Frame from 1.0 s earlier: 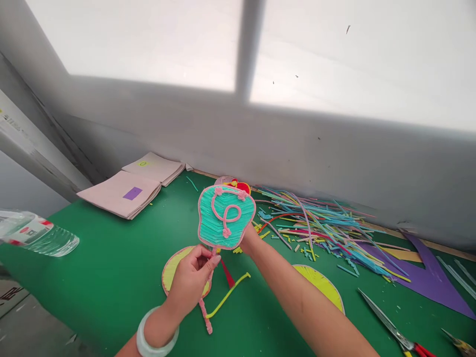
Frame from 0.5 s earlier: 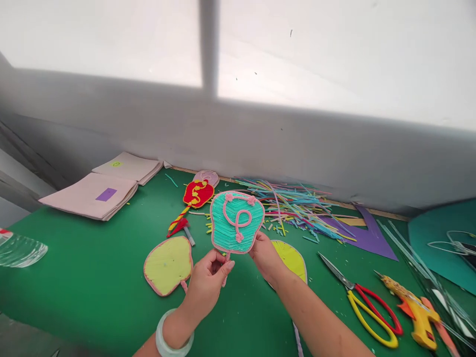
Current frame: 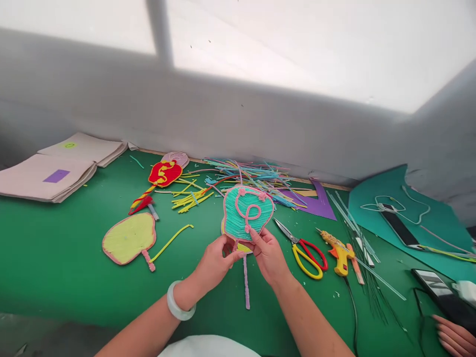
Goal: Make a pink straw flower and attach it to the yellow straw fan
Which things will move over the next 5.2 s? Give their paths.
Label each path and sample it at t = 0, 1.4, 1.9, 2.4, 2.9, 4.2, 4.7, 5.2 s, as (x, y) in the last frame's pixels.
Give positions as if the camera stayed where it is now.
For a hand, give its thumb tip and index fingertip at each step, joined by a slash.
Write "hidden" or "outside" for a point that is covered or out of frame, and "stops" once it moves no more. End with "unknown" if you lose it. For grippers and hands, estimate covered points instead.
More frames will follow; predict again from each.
teal straw fan with pink trim and flowers: (248, 213) (236, 230) (236, 232) (237, 230) (237, 229) (216, 210) (195, 203) (202, 210)
left hand: (245, 249)/(237, 247) (234, 227)/(234, 225) (234, 228)/(235, 228) (237, 232)/(237, 229) (237, 234)/(236, 227) (225, 217)/(219, 210) (200, 205)/(195, 201) (203, 210)/(198, 206)
right hand: (251, 229)/(246, 223) (249, 238)/(239, 243) (243, 244)/(238, 239) (247, 243)/(242, 238) (244, 244)/(241, 240) (236, 249)/(238, 227) (248, 236)/(244, 228) (252, 233)/(247, 228)

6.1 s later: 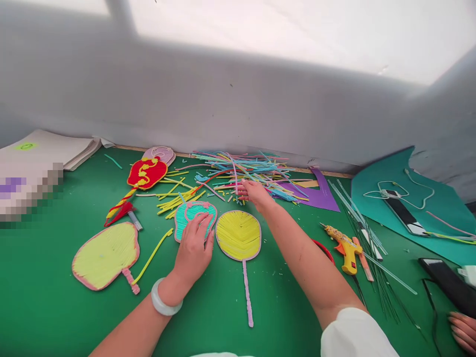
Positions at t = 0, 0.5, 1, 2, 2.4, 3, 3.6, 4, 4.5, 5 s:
long pale pink straw: (235, 174) (235, 175) (239, 188) (290, 210) (343, 194) (331, 185) (266, 203) (238, 217) stops
left hand: (212, 232)/(215, 216) (232, 257)/(240, 253) (235, 263)/(243, 256) (238, 217)/(243, 196) (235, 196)/(233, 198) (253, 158)/(251, 155) (251, 261)/(257, 254) (238, 257)/(246, 243) stops
right hand: (238, 179)/(239, 185) (234, 181)/(235, 187) (253, 218)/(256, 223) (309, 226)/(305, 227) (375, 238)/(370, 237) (345, 223)/(337, 226) (279, 234)/(277, 234) (252, 243)/(252, 247) (246, 252)/(243, 250) (244, 255)/(242, 253)

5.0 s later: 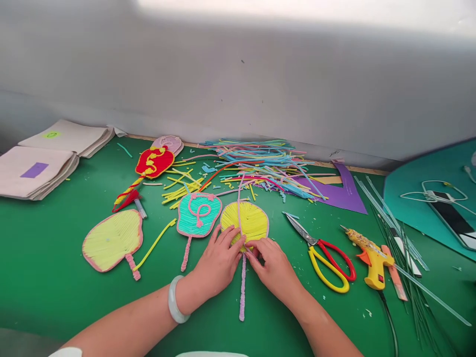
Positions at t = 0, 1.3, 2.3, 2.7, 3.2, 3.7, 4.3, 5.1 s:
long pale pink straw: (239, 210) (240, 211) (230, 220) (232, 218) (234, 219) (234, 216) (235, 211) (239, 206)
left hand: (237, 252)/(247, 239) (238, 251)/(246, 237) (243, 240)/(239, 248) (244, 242)/(239, 250) (244, 242)/(240, 249) (244, 242)/(240, 248) (246, 244)/(240, 249) (246, 249)/(242, 252)
right hand: (248, 253)/(246, 250) (254, 248)/(250, 243) (244, 266)/(242, 261) (244, 265)/(241, 265) (243, 268)/(239, 266) (243, 266)/(241, 266) (243, 267)/(240, 267) (243, 267)/(243, 269)

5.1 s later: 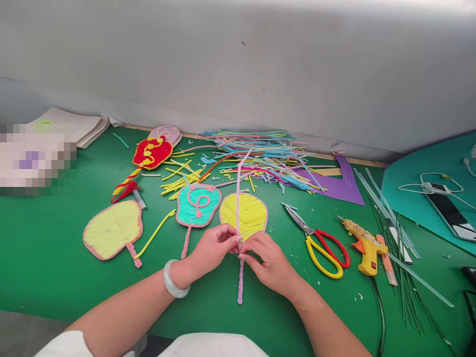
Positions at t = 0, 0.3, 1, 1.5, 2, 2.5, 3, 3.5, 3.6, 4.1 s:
long pale pink straw: (238, 196) (238, 193) (236, 187) (204, 212) (205, 209) (212, 224) (276, 278) (247, 288) (282, 286) (248, 206)
left hand: (245, 237)/(240, 241) (244, 239)/(240, 243) (243, 239)/(240, 241) (244, 236)/(241, 237) (244, 235)/(240, 236) (254, 253)/(249, 256) (273, 239)/(268, 237) (277, 226)/(269, 226) (274, 223)/(264, 221) (254, 202)/(242, 204)
right hand: (242, 254)/(241, 257) (242, 252)/(243, 256) (244, 250)/(244, 253) (252, 241)/(250, 241) (250, 243)/(246, 242) (265, 233)/(262, 232) (319, 225)/(308, 217) (271, 215)/(257, 215) (273, 211)/(256, 204) (248, 218)/(240, 218)

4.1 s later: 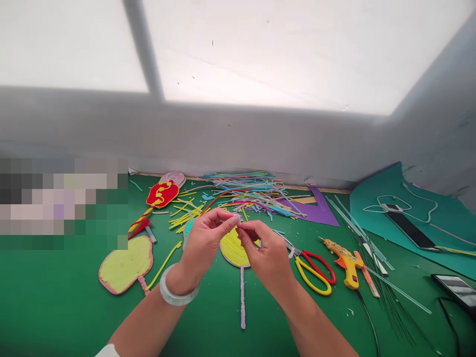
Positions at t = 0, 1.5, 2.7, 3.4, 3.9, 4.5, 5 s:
long pale pink straw: (239, 222) (241, 228) (240, 226) (239, 234) (248, 243) (252, 233) (252, 235)
left hand: (241, 218)/(236, 221) (243, 223)/(236, 223) (242, 218)/(237, 224) (241, 228)/(234, 235) (244, 242)/(234, 250) (245, 235)/(241, 244) (245, 237)/(240, 247)
right hand: (240, 230)/(236, 231) (247, 234)/(242, 233) (247, 231)/(243, 230) (244, 239)/(237, 240) (244, 244)/(242, 245) (250, 236)/(243, 230) (252, 236)/(241, 231)

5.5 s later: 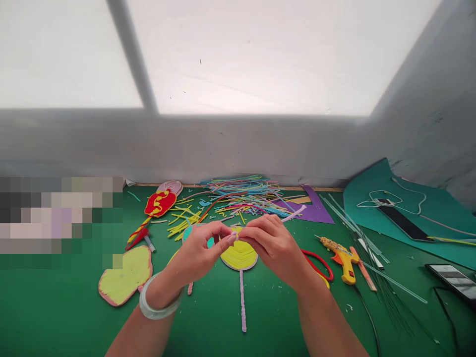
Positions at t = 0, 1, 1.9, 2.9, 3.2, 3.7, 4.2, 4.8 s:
long pale pink straw: (245, 235) (238, 233) (235, 222) (233, 222) (235, 222) (232, 223) (230, 226) (229, 229)
left hand: (238, 235)/(236, 243) (238, 235)/(236, 243) (232, 226)/(233, 226) (237, 225)/(238, 230) (232, 219)/(235, 217) (236, 224)/(234, 222) (234, 222)/(230, 224) (234, 227)/(228, 228)
right hand: (244, 237)/(238, 238) (244, 233)/(242, 236) (242, 231)/(239, 226) (239, 233)/(235, 230) (244, 230)/(238, 227) (239, 232)/(233, 230) (236, 233)/(232, 231) (237, 234)/(231, 235)

